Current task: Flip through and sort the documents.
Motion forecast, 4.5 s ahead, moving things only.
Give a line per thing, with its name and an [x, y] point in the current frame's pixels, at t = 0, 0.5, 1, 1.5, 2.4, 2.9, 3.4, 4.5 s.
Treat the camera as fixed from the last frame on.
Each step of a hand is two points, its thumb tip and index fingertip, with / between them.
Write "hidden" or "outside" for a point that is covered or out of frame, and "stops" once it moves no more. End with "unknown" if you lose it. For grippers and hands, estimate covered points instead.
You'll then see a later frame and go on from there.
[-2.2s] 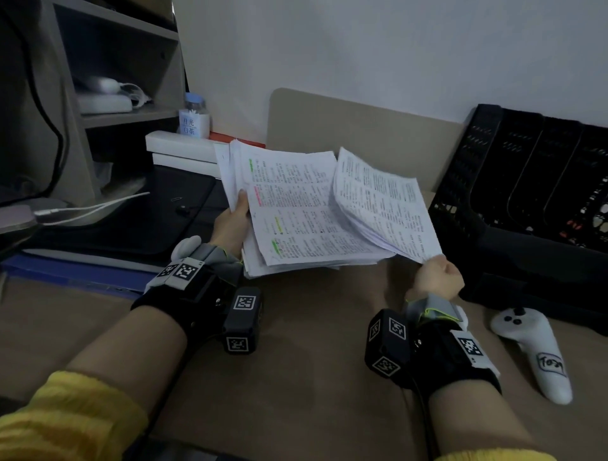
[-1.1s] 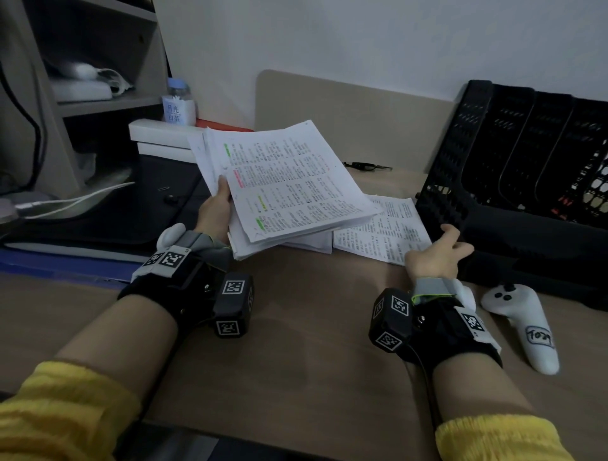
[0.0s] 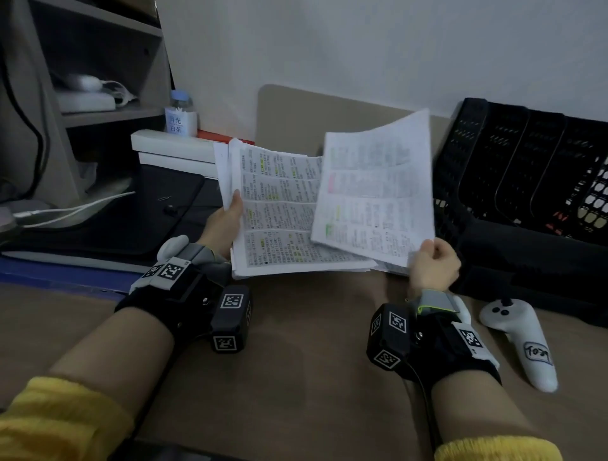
stack of printed papers: [285, 211] [288, 205] [288, 205] [288, 205] [296, 215] [296, 219] [286, 214] [292, 209]
notes with green and pink highlights: [375, 195] [395, 232] [393, 237] [393, 236] [399, 236] [399, 236] hidden hidden
notes with yellow highlights: [283, 209] [295, 202] [295, 203] [295, 203] [302, 215] [307, 213] [380, 197] [391, 232]
left hand: [242, 191]/[253, 207] [240, 182]/[256, 201] [237, 185]/[254, 201] [239, 188]/[254, 202] [250, 190]/[262, 202] [252, 189]/[267, 203] [249, 187]/[260, 205] [243, 186]/[257, 202]
right hand: [431, 244]/[419, 245] [445, 252]/[437, 249] [416, 265]/[441, 237] [422, 267]/[440, 247] [357, 243]/[355, 220] [355, 247]/[355, 251] [415, 241]/[410, 244] [390, 256]/[397, 251]

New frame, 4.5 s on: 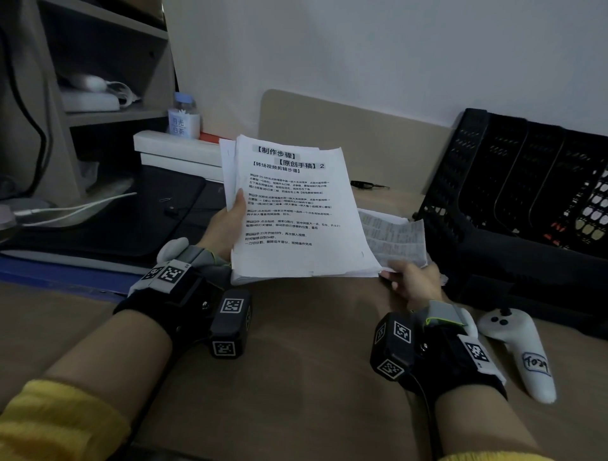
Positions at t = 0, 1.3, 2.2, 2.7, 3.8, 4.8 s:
stack of printed papers: [293, 214] [297, 221] [262, 208] [293, 175] [281, 183] [272, 235]
notes with yellow highlights: [391, 240] [400, 250] stops
instruction document with bold headings: [297, 209] [300, 219] [323, 208] [392, 200] [274, 309] [244, 400]
exam paper with pictures: hidden hidden [264, 189] [298, 175] [287, 183] [280, 234]
left hand: [245, 190]/[258, 206] [250, 193]/[259, 210] [253, 193]/[262, 209] [243, 175]/[259, 189] [216, 178]/[232, 194] [217, 204]/[229, 216]
right hand: [390, 263]/[397, 259] [354, 233]/[348, 233] [371, 245]/[370, 249] [385, 255]/[380, 253] [344, 270]/[340, 291] [335, 265]/[341, 239]

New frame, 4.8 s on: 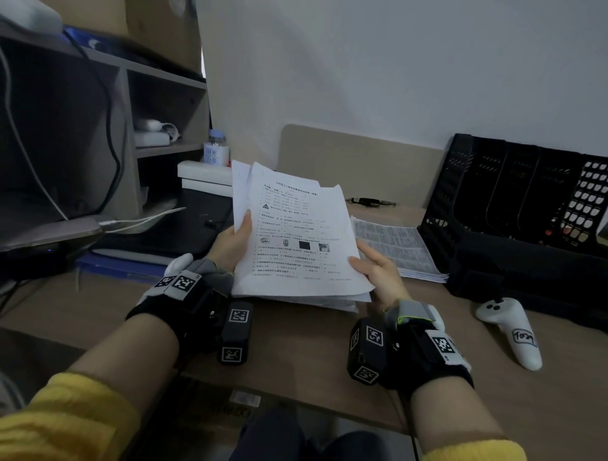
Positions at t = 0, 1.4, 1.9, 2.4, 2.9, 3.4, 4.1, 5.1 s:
stack of printed papers: [296, 238] [267, 227] [290, 216] [276, 197] [281, 203] [292, 216] [299, 235] [305, 238]
exam paper with pictures: [302, 238] [316, 241] [392, 225] [359, 237] [311, 277] [322, 281] stops
mostly blank certificate sheet: hidden hidden [297, 217] [282, 200] [285, 205] [296, 215] [303, 238] [313, 237]
left hand: [253, 212]/[261, 224] [259, 222]/[264, 226] [246, 216]/[256, 224] [234, 210]/[258, 216] [236, 212]/[257, 216] [242, 214]/[255, 221] [253, 217]/[262, 221] [256, 216]/[267, 225]
right hand: [349, 261]/[353, 241] [357, 256]/[349, 257] [397, 262]/[393, 266] [371, 260]/[368, 271] [358, 270]/[352, 278] [380, 251]/[366, 257] [344, 250]/[350, 222] [352, 253]/[344, 250]

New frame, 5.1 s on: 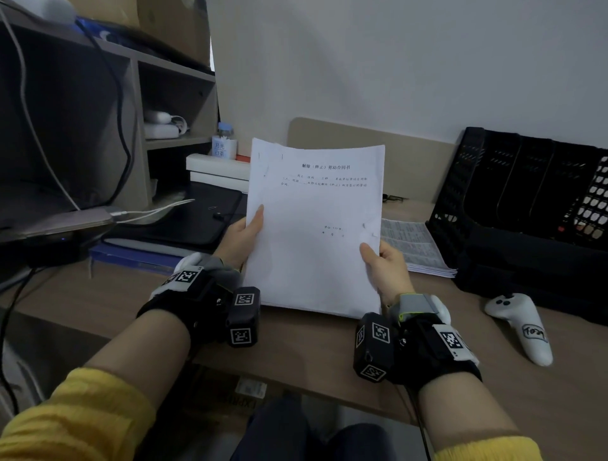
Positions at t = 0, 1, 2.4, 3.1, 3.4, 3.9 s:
stack of printed papers: [313, 230] [317, 172] [343, 196] [319, 166] [360, 175] [394, 230]
mostly blank certificate sheet: [321, 230] [427, 263] hidden [360, 278] [360, 278] hidden
contract with title page: hidden [315, 175] [398, 248] [414, 263] [393, 274] [392, 297]
left hand: [265, 208]/[276, 217] [273, 177]/[277, 187] [326, 192]/[322, 211] [291, 180]/[296, 199] [318, 177]/[321, 190] [357, 211]/[353, 227]
right hand: [361, 246]/[353, 243] [447, 268]/[445, 277] [447, 266]/[453, 272] [453, 281]/[444, 279] [448, 279]/[453, 261] [443, 245]/[427, 252]

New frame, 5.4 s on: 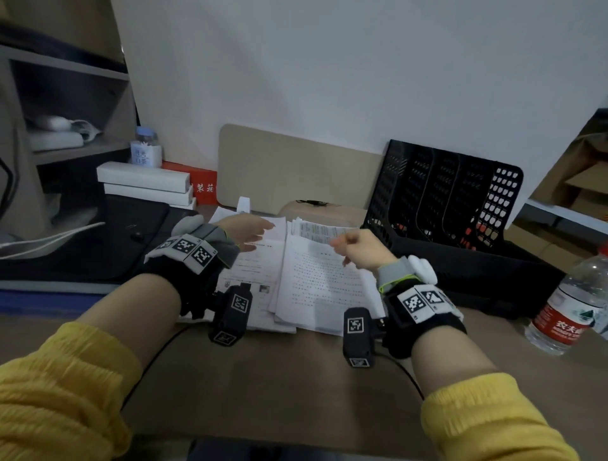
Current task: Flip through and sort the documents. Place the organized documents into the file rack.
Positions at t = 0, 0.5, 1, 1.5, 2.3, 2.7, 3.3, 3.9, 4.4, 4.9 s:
bundle of printed forms: [233, 217] [233, 217] [233, 217] [252, 162] [243, 106] [253, 121] [245, 164] [249, 177] [301, 163] [434, 121]
left hand: [265, 227]/[272, 229] [235, 200]/[227, 205] [223, 216]/[212, 217] [234, 215]/[217, 218] [220, 136]/[215, 162] [226, 128]/[227, 145] [234, 153]/[232, 163] [239, 196]/[238, 191] [259, 165]/[239, 161] [434, 152]/[411, 150]
right hand: [338, 246]/[332, 247] [296, 211]/[291, 208] [276, 230]/[272, 228] [274, 231]/[270, 228] [281, 200]/[288, 199] [292, 180]/[310, 183] [282, 205]/[280, 196] [271, 221]/[271, 217] [310, 202]/[306, 204] [393, 191]/[396, 172]

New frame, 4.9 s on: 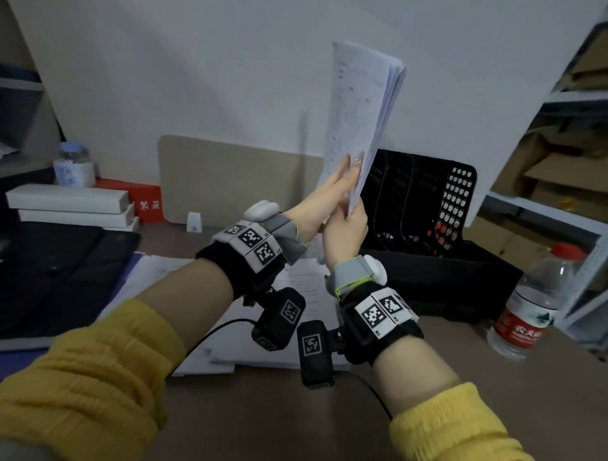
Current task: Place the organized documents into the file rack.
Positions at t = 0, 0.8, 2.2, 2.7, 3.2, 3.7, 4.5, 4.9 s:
notes with yellow highlights: [277, 237] [277, 237] [277, 237] [284, 234] [289, 232] [285, 178] [270, 196] [276, 213]
bundle of printed forms: [359, 128] [382, 152] [360, 215] stops
left hand: [370, 161]/[355, 157] [386, 160]/[404, 193] unknown
right hand: [338, 203]/[340, 181] [381, 194]/[379, 175] [292, 226]/[290, 216] [296, 255]/[297, 254] [294, 259]/[293, 255] [285, 252]/[288, 252] [306, 218]/[303, 215] [301, 215]/[302, 207]

